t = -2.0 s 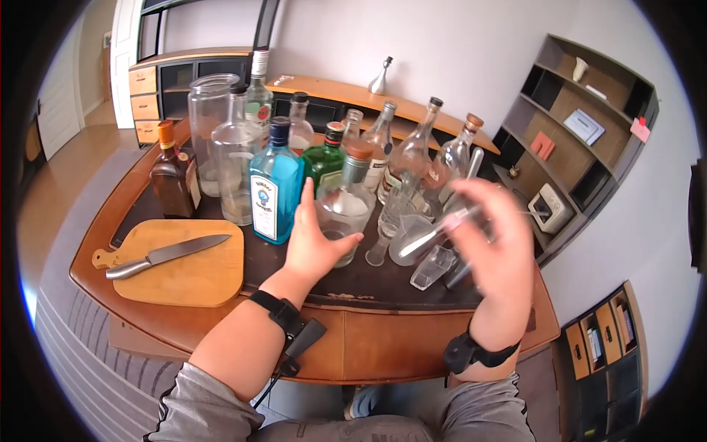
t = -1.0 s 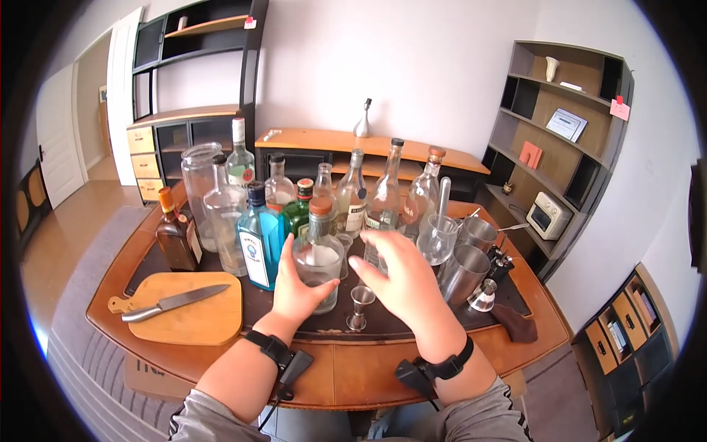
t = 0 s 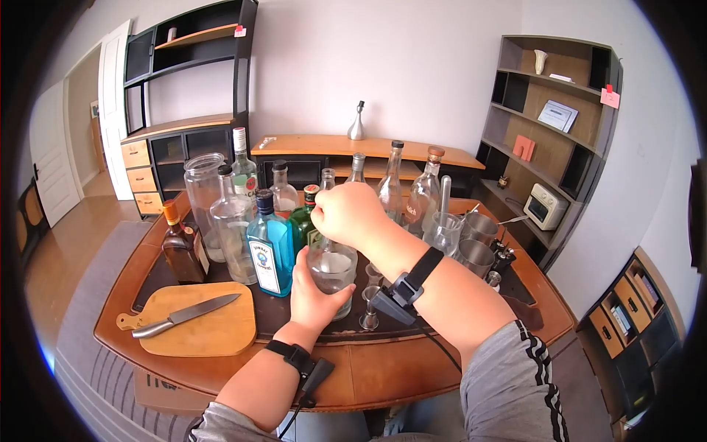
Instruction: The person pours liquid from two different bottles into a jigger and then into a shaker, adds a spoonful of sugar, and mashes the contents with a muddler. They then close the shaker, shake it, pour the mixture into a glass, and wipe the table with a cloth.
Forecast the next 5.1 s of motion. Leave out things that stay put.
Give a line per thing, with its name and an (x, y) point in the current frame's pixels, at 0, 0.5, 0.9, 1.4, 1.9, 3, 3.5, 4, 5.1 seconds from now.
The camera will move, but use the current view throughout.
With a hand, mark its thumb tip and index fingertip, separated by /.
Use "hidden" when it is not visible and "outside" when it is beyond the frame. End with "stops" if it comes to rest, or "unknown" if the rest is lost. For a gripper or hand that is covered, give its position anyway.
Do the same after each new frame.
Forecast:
brown cork stopper: hidden hidden hidden hidden (400, 138) hidden hidden (399, 314) (399, 314)
right hand: (318, 210)/(326, 211) (321, 208)/(332, 210) (322, 208)/(338, 211) (325, 205)/(339, 208) (390, 117)/(393, 138) (397, 324)/(392, 321) (401, 319)/(400, 312) (573, 206)/(571, 205) (499, 249)/(500, 251)

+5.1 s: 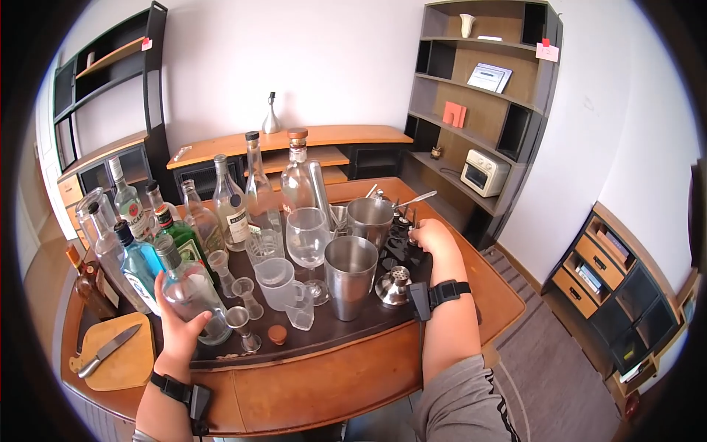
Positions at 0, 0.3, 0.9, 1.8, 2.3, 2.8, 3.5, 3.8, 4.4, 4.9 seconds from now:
clear round glass liquor bottle: (192, 295) (191, 295) (193, 294) (189, 294) (192, 295) (189, 296) (190, 296) (191, 295) (177, 295) (133, 315)
metal pour spout with black collar: hidden hidden hidden (404, 202) (142, 222) (155, 227) (164, 236) (128, 240) (120, 233) (77, 296)
right hand: (410, 235)/(413, 237) (411, 228)/(417, 234) (419, 215)/(425, 226) (466, 177)/(453, 171) (149, 200)/(155, 199) (152, 220)/(159, 224) (159, 235)/(162, 239) (156, 223)/(163, 199) (225, 322)/(228, 304) (223, 347)/(215, 312)

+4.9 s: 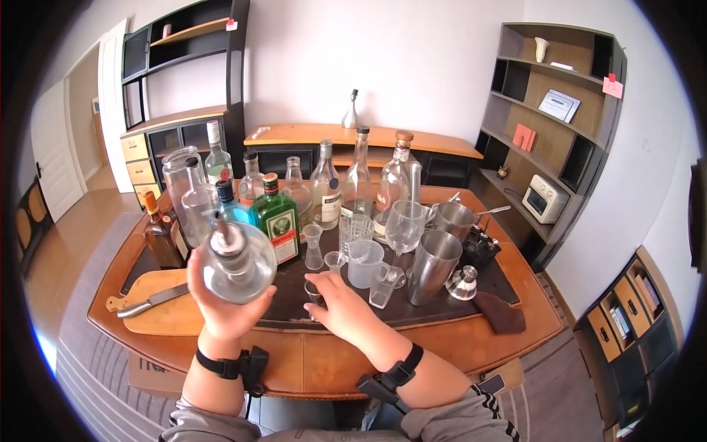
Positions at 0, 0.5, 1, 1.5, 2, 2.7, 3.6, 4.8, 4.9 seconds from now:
clear round glass liquor bottle: (237, 263) (199, 274) (194, 286) (198, 286) (197, 278) (196, 268) (198, 258) (192, 247) (192, 248)
metal pour spout with black collar: (222, 229) (256, 274) (272, 291) (282, 301) (285, 298) (290, 296) stops
steel double jigger: (315, 298) (304, 305) stops
left hand: (268, 290)/(193, 251) (204, 284)/(173, 269) (193, 300)/(203, 285) (200, 297)/(220, 286) (199, 290)/(223, 282) (198, 280)/(224, 276) (202, 274)/(229, 273) (198, 262)/(224, 262) (199, 264)/(225, 264)
right hand: (309, 308)/(311, 275) (302, 314)/(302, 280) (301, 317)/(299, 284) stops

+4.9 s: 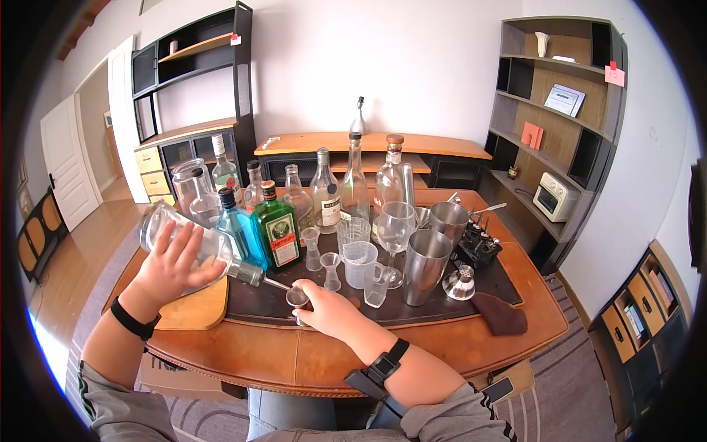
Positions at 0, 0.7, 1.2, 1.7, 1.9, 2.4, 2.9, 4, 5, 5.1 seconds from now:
clear round glass liquor bottle: (193, 246) (196, 259) (208, 276) (236, 243) (251, 243) (274, 260) (279, 263) stops
metal pour spout with black collar: (270, 281) (270, 286) (271, 264) (192, 159) (222, 167) (259, 191) (268, 194) (277, 198) (270, 197) (270, 197)
steel double jigger: (298, 304) (297, 303) (299, 302) (306, 292) (317, 282) (438, 220) (476, 227) (449, 229) (327, 315) (327, 316)
left hand: (200, 261)/(221, 260) (198, 273)/(220, 266) (203, 302)/(206, 255) (244, 254)/(204, 216) (269, 257)/(222, 218) (287, 279)/(247, 235) (295, 281)/(255, 237) (300, 283)/(262, 239) (292, 279)/(254, 236) (293, 279)/(255, 236)
right hand: (295, 312)/(297, 285) (296, 312)/(298, 285) (297, 312)/(298, 284) (301, 299)/(307, 270) (309, 286)/(321, 256) (434, 219)/(472, 188) (467, 225)/(489, 206) (454, 238)/(443, 222) (321, 325)/(323, 304) (323, 325)/(324, 305)

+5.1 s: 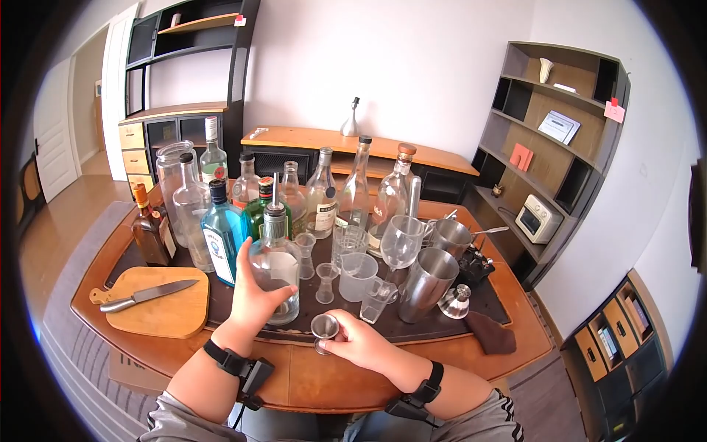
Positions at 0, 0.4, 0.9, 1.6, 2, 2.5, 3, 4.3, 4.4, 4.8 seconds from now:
steel double jigger: (324, 333) (324, 330) (323, 332) (339, 289) (336, 311) (315, 314) (310, 308) (308, 310) (308, 310) (312, 314)
long twisted metal bar spoon: (476, 232) (476, 232) (476, 232) (476, 232) (476, 232) (476, 232) (476, 232) (500, 217) (505, 215) (498, 269)
left hand: (289, 291)/(248, 239) (293, 292)/(250, 239) (295, 290)/(252, 240) (294, 292)/(238, 241) (310, 328)/(315, 296) (308, 325)/(314, 306) (314, 325)/(313, 314) (315, 325)/(313, 315) (313, 326)/(315, 313) (310, 326)/(314, 309)
right hand: (320, 342)/(320, 320) (326, 344)/(325, 305) (325, 347)/(321, 314) (337, 302)/(358, 272) (332, 325)/(346, 298) (335, 339)/(356, 301) (527, 220)/(542, 219) (525, 211)/(516, 213) (538, 213)/(529, 213) (613, 279)/(599, 273)

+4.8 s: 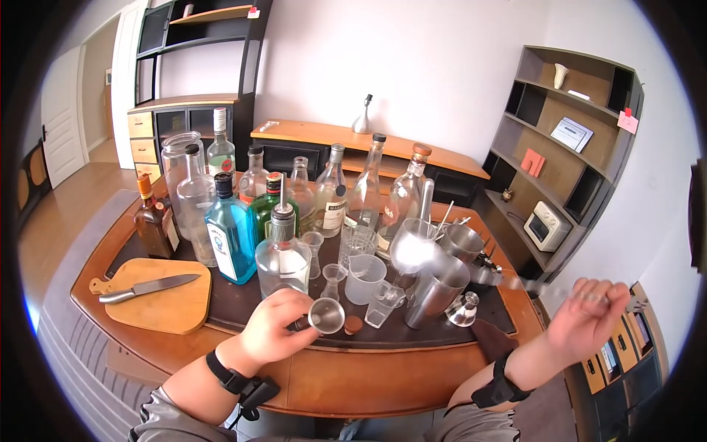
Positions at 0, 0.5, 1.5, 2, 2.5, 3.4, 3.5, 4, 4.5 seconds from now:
long twisted metal bar spoon: (514, 282) (481, 363) (426, 386) (427, 376) (496, 368) (536, 363) (526, 370) (513, 382) (503, 382)
right hand: (626, 298)/(613, 292) (584, 365)/(556, 355) outside/(520, 429) outside (571, 395)/(562, 390) (569, 389)/(561, 389) (566, 388)/(558, 388) (553, 386)/(545, 389) (550, 385)/(543, 386)

